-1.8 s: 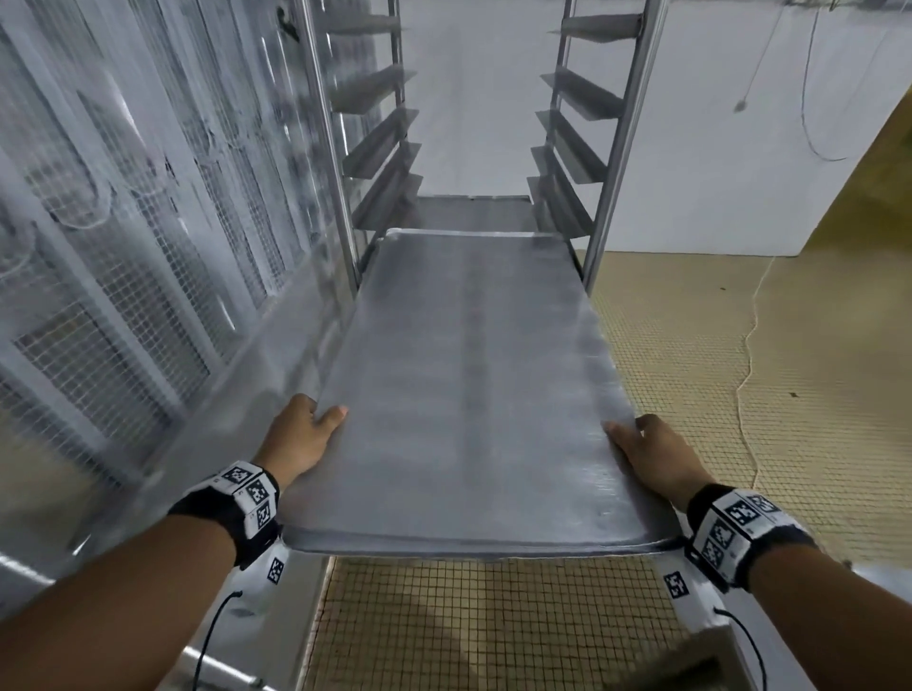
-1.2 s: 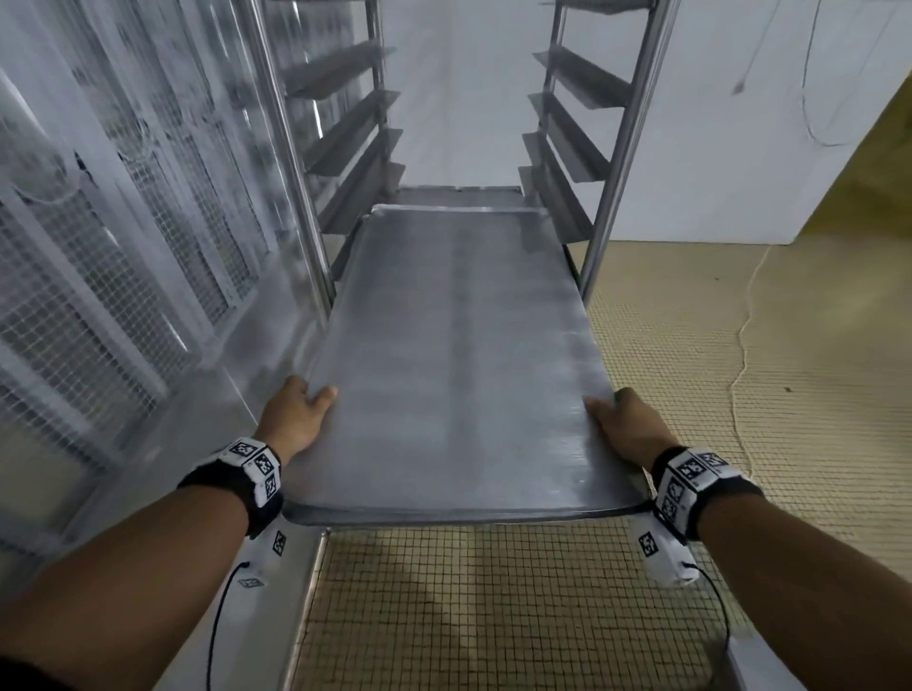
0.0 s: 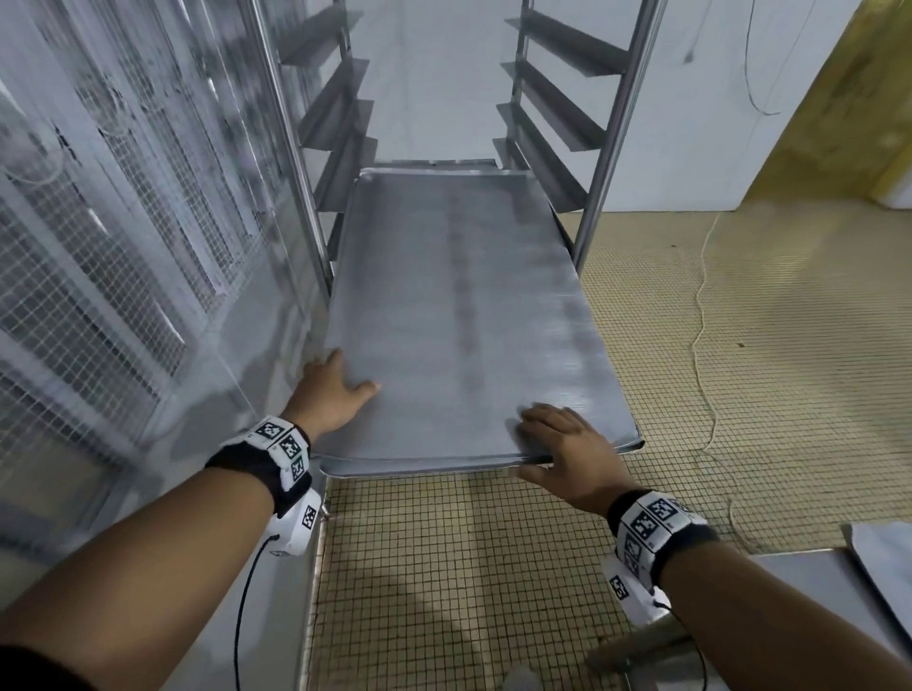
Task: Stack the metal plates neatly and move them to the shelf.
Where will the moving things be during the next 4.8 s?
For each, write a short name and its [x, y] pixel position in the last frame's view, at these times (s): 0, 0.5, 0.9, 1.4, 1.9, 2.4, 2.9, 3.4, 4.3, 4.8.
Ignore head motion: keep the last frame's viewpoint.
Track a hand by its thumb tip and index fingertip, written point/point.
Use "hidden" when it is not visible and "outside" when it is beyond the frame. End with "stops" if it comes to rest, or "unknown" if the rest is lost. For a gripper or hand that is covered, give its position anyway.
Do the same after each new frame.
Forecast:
flat metal tray stack: [459, 302] [458, 285] [456, 269] [451, 250] [446, 233] [440, 217] [446, 210] [446, 210] hidden hidden
rippled metal plate: [886, 558] [886, 558] [886, 558] [886, 558] [886, 558] [886, 558] [886, 558] [886, 558] [886, 558] outside
left hand: [378, 380]/[339, 354] [437, 448]/[427, 385] [435, 395]/[431, 368] [431, 351]/[421, 318] [425, 307]/[416, 280] [421, 276]/[413, 255] [478, 373]/[470, 357] [824, 563]/[811, 540] outside outside
right hand: [511, 469]/[514, 422] [505, 435]/[513, 392] [495, 393]/[506, 361] [498, 344]/[497, 321] [485, 303]/[487, 285] [477, 270]/[478, 256] [529, 386]/[539, 388] outside outside outside

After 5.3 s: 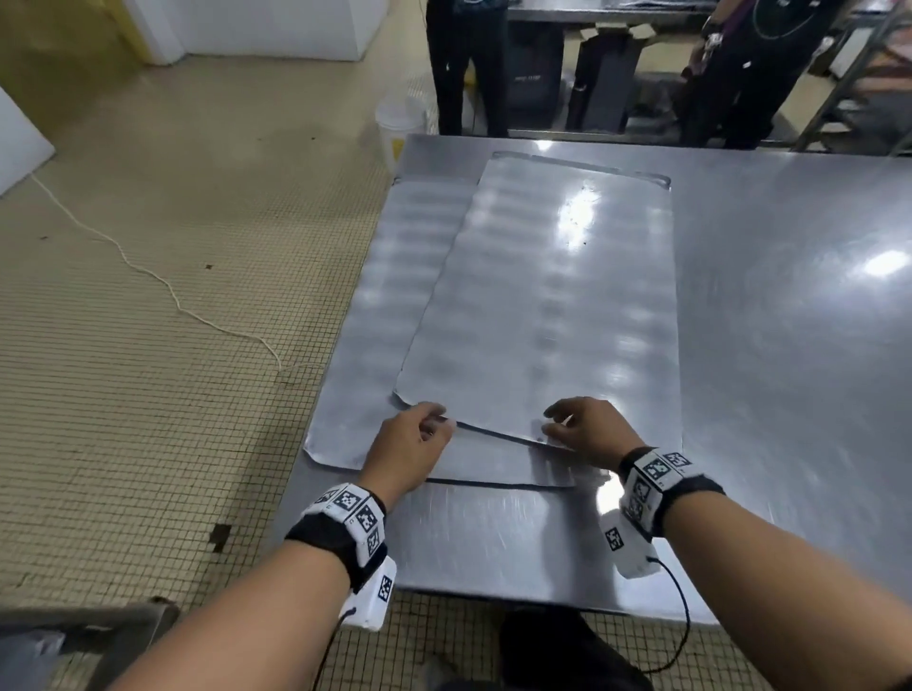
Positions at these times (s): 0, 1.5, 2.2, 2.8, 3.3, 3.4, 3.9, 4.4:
shiny metal plate: [559, 296] [499, 282] [494, 297] [515, 350] [532, 364] [538, 366] [631, 388] [706, 418]
rippled metal plate: [382, 321] [486, 315] [487, 322] [515, 359] [530, 368] [535, 370] [608, 387] [639, 400]
left hand: [451, 420]/[445, 411] [391, 347]/[354, 341] [389, 347]/[361, 347] [414, 401]/[402, 391] [404, 423]/[403, 416] [409, 427]/[409, 420] [488, 465]/[474, 457] [493, 524]/[481, 524]
right hand: [544, 426]/[545, 419] [583, 346]/[602, 338] [601, 362]/[611, 366] [664, 445]/[675, 442] [675, 482]/[692, 465] [680, 483]/[698, 466] [751, 496]/[763, 461] [800, 603]/[800, 559]

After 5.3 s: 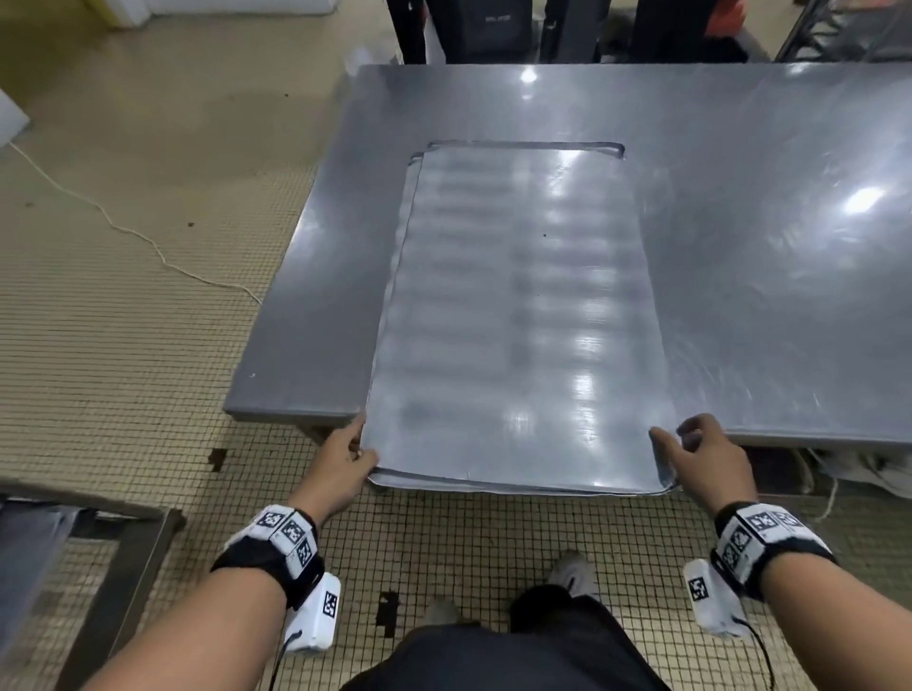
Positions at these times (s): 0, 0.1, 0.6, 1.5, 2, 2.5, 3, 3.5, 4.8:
shiny metal plate: [522, 306] [514, 316] [500, 334] [504, 322] [501, 328] [528, 368] [595, 380] [607, 383] [515, 210]
rippled metal plate: [514, 313] [509, 321] [499, 339] [504, 327] [501, 333] [528, 374] [595, 385] [608, 389] [516, 219]
left hand: [376, 450]/[367, 407] [380, 474]/[368, 413] [365, 422]/[349, 390] [388, 348]/[383, 343] [394, 418]/[367, 400] [413, 469]/[380, 451] [470, 444]/[452, 449] [490, 469]/[468, 472] [313, 379]/[312, 429]
right hand: [655, 429]/[679, 433] [653, 439]/[680, 431] [660, 410]/[676, 401] [621, 328]/[633, 331] [635, 425]/[659, 405] [671, 505]/[691, 469] [754, 462]/[766, 488] [761, 455]/[772, 467] [716, 254]/[715, 253]

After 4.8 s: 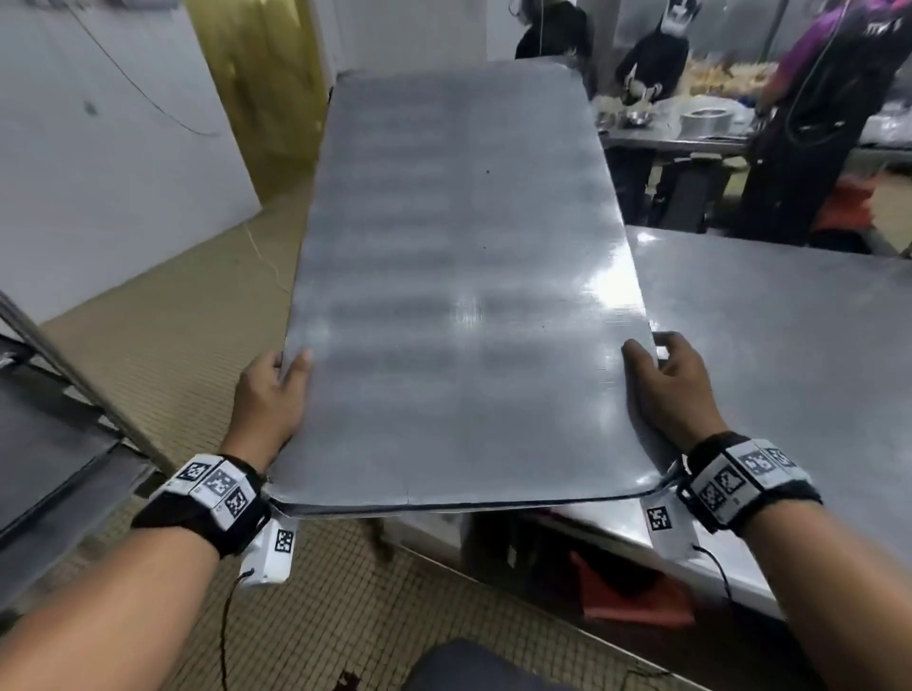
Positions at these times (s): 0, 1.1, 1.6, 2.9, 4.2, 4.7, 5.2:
shiny metal plate: [467, 278] outside outside outside outside outside outside
rippled metal plate: [467, 284] outside outside outside outside outside outside
left hand: [310, 353]/[299, 388] outside outside outside outside outside outside
right hand: [630, 346]/[638, 348] [155, 95]/[179, 128] [155, 265]/[198, 290] [40, 350]/[81, 360] outside outside outside

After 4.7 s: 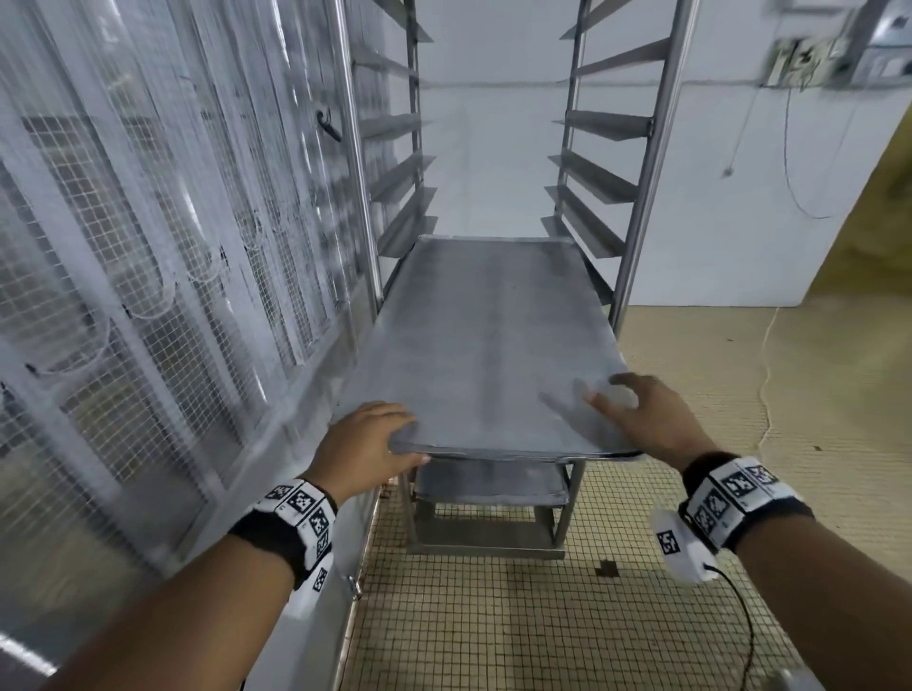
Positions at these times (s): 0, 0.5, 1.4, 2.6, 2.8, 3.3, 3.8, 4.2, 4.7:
shiny metal plate: [494, 338] [495, 327] [500, 242] [485, 263] stops
rippled metal plate: [494, 342] [495, 331] [500, 245] hidden hidden hidden hidden hidden hidden
steel tray rack trolley: [496, 278] [496, 278] [496, 278] [494, 128] [505, 128] [523, 118] [483, 116] [460, 114] [473, 117]
left hand: [431, 457]/[415, 415] [429, 436]/[417, 409] [447, 299]/[444, 302] [369, 121]/[352, 128] [383, 122]/[368, 131] [387, 116]/[370, 124] [374, 116]/[351, 110] [374, 113]/[363, 121] [394, 112]/[383, 121]
right hand: [588, 392]/[610, 381] [544, 446]/[558, 433] [536, 307]/[532, 301] [661, 127]/[670, 144] [662, 128]/[670, 146] [643, 122]/[650, 139] [602, 123]/[609, 138] [578, 121]/[585, 135] [569, 119]/[575, 131]

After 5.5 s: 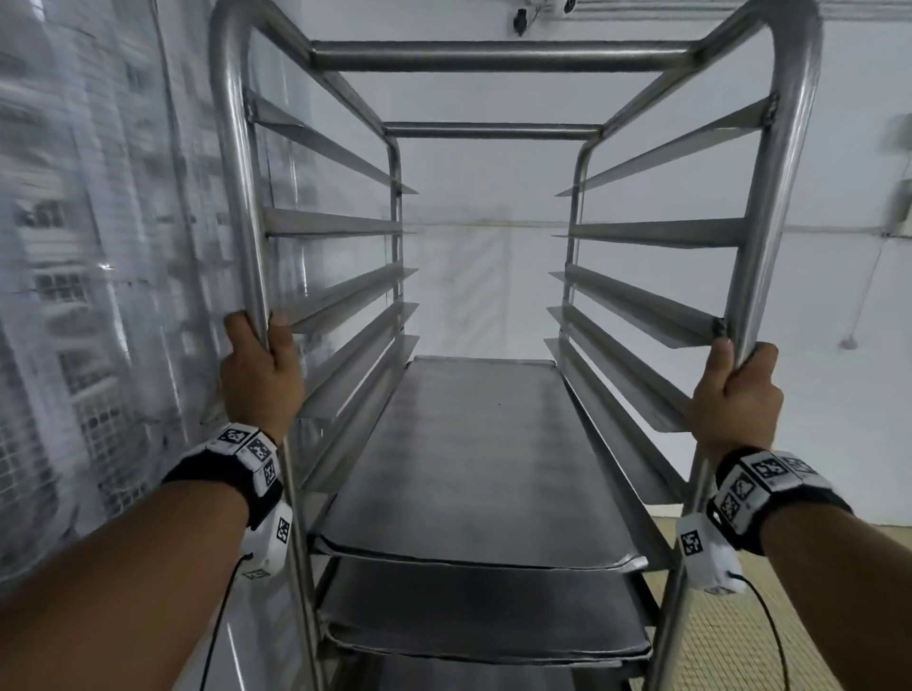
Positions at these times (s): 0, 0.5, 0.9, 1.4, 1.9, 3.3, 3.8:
steel tray rack trolley: [489, 399] [471, 344] [482, 321] [499, 307] [498, 301] [496, 299] [498, 312]
left hand: [271, 317]/[251, 324] [327, 287]/[315, 295] [357, 276]/[345, 283] [393, 270]/[382, 280] [402, 268]/[392, 277] [405, 267]/[394, 274] [424, 280]/[394, 279]
right hand: [734, 342]/[739, 365] [644, 308]/[655, 326] [618, 297]/[626, 312] [612, 283]/[619, 295] [604, 280]/[611, 291] [595, 279]/[601, 290] [582, 294]/[598, 299]

